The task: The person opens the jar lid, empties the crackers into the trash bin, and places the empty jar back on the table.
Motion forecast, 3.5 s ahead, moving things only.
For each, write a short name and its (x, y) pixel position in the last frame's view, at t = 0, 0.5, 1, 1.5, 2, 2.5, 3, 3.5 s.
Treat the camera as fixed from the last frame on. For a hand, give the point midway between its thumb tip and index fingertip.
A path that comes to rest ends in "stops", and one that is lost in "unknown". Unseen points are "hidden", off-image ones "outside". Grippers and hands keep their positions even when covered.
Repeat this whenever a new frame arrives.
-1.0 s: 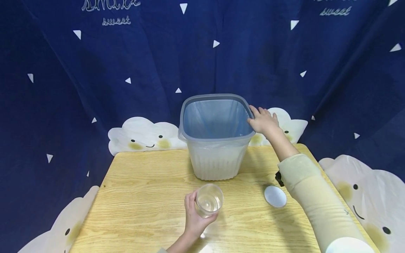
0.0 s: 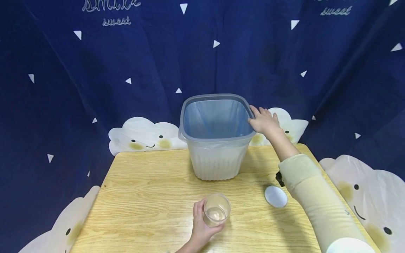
left hand: (218, 211) (220, 212) (221, 213) (222, 212) (221, 213) (218, 213) (199, 199) (187, 175)

